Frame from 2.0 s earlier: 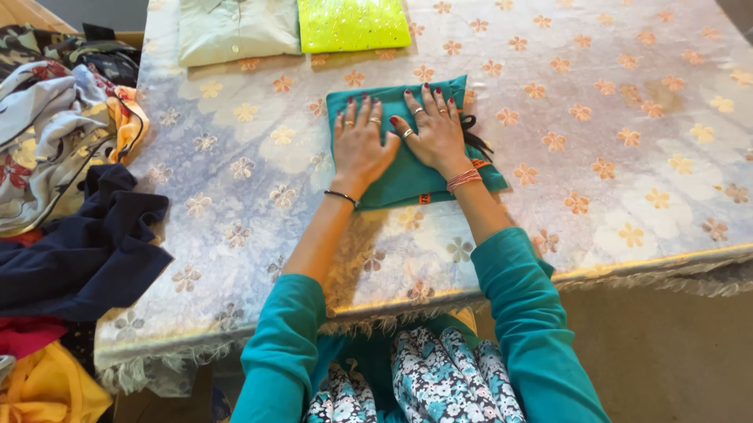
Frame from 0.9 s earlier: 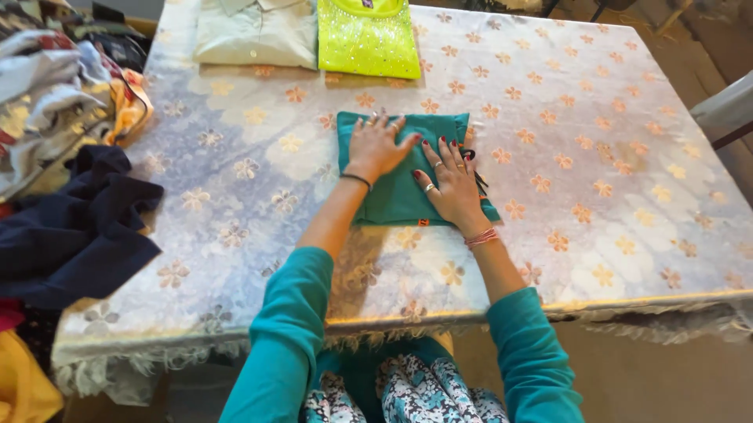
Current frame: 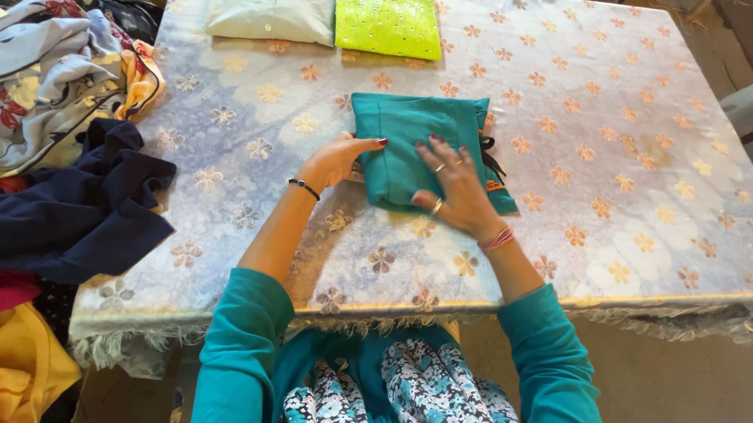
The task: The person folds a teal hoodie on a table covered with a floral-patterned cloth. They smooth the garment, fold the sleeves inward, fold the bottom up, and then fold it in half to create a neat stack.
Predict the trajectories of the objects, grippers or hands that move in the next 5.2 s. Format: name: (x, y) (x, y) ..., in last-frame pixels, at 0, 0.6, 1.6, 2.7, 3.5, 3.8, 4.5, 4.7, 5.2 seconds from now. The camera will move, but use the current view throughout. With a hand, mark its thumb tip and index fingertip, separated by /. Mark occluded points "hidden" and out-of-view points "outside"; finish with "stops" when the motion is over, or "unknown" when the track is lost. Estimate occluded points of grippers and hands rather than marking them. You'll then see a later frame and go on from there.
teal hoodie with SQUAD print: (426, 153) (438, 128) (402, 144) (364, 158) (394, 168) (397, 172) (397, 178) (394, 176) (399, 171)
left hand: (382, 139)/(381, 141) (370, 121)/(356, 86) (362, 143)/(355, 130) (260, 89)/(263, 93) (294, 97)/(290, 103) (327, 108)/(327, 97) (341, 100)/(332, 109) (330, 92)/(323, 105) (356, 99)/(345, 102)
right hand: (412, 194)/(423, 142) (473, 130)/(470, 115) (438, 140)/(440, 126) (395, 106)/(406, 106) (445, 198)/(445, 193) (432, 93)/(440, 96) (417, 100)/(428, 100) (420, 95)/(429, 99) (423, 96)/(430, 96)

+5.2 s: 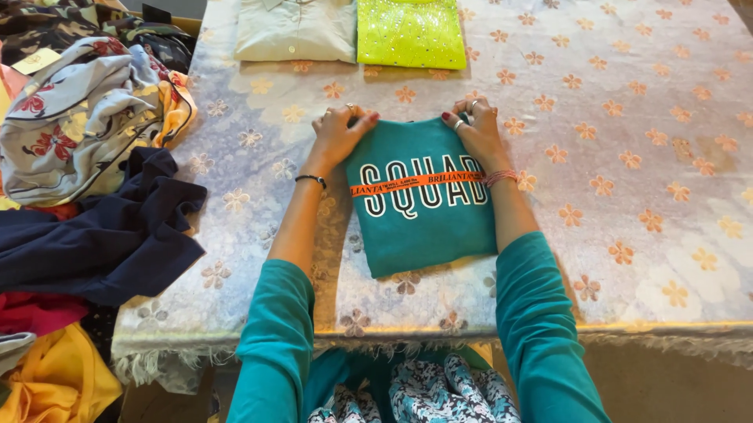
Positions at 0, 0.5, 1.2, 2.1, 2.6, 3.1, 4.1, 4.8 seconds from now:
left hand: (378, 124)/(367, 126) (340, 110)/(339, 104) (406, 173)/(375, 130) (400, 157)/(398, 147) (349, 139)/(343, 135) (345, 136)/(335, 133) (346, 132)/(347, 126) (368, 140)/(361, 123)
right hand: (445, 117)/(452, 115) (480, 93)/(471, 89) (486, 126)/(481, 130) (476, 108)/(479, 112) (451, 135)/(469, 112) (438, 146)/(447, 130) (368, 132)/(369, 124) (373, 128)/(369, 125)

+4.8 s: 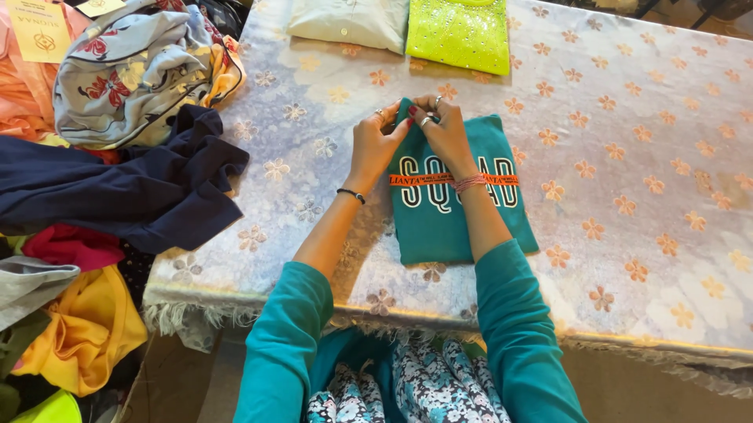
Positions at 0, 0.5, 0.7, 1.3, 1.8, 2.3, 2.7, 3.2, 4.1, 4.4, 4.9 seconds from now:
teal hoodie with SQUAD print: (458, 188) (456, 188) (453, 191) (458, 191) (457, 193) (448, 185) (455, 182) (440, 184) (410, 183) stops
left hand: (407, 123)/(401, 105) (393, 116)/(382, 97) (392, 116)/(386, 117) (390, 128)/(370, 106) (430, 155)/(401, 118) (401, 145)/(373, 141) (421, 152)/(409, 151) (400, 143)/(378, 119) (465, 203)/(465, 154) (460, 205)/(462, 155) (456, 203)/(457, 155)
right hand: (413, 111)/(409, 108) (420, 130)/(415, 114) (418, 137)/(417, 112) (426, 138)/(436, 116) (445, 142)/(475, 117) (488, 144)/(506, 155) (494, 143)/(497, 158) (492, 153)/(487, 151) (488, 144)/(484, 141) (499, 143)/(492, 122) (496, 131)/(488, 130)

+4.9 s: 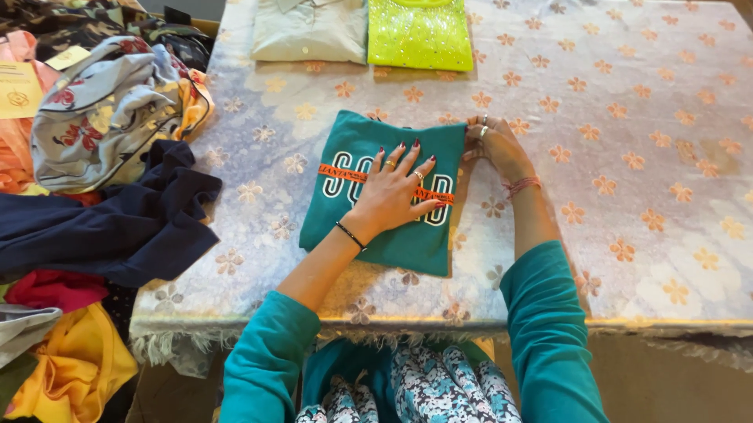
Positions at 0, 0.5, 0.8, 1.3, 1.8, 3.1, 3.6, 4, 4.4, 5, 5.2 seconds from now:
teal hoodie with SQUAD print: (387, 192) (384, 189) (387, 186) (385, 184) (387, 185) (392, 198) (399, 179) (397, 179) (390, 138) outside (327, 6)
left hand: (436, 205)/(431, 159) (416, 184)/(409, 143) (406, 176)/(402, 137) (406, 174)/(400, 135) (411, 175)/(402, 134) (358, 160)/(332, 176) (362, 145)/(353, 141) (357, 189)/(360, 176) (348, 132)/(355, 113) (272, 8)/(273, 10) (282, 40)/(275, 37)
right hand: (468, 130)/(461, 130) (467, 127)/(460, 129) (470, 114)/(462, 122) (475, 110)/(470, 112) (452, 124)/(466, 113) (443, 173)/(465, 171) (463, 152)/(469, 140) (448, 189)/(458, 130) (445, 154)/(435, 110) (377, 9)/outside (376, 42)/(373, 22)

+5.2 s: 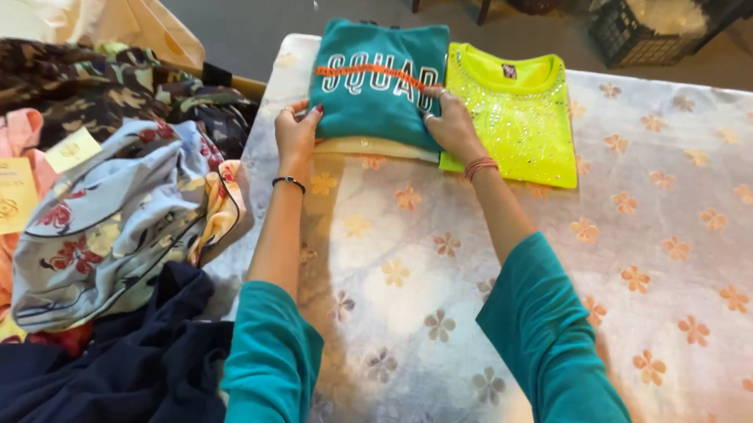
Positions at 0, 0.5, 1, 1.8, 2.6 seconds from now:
teal hoodie with SQUAD print: (378, 85) (380, 89) (361, 81) stops
left hand: (320, 108)/(311, 102) (319, 122)/(304, 104) (339, 131)/(297, 99) (332, 189)/(284, 148) outside
right hand: (429, 117)/(427, 93) (436, 120)/(435, 102) (411, 176)/(410, 148) (425, 223)/(427, 207) (443, 253)/(443, 230)

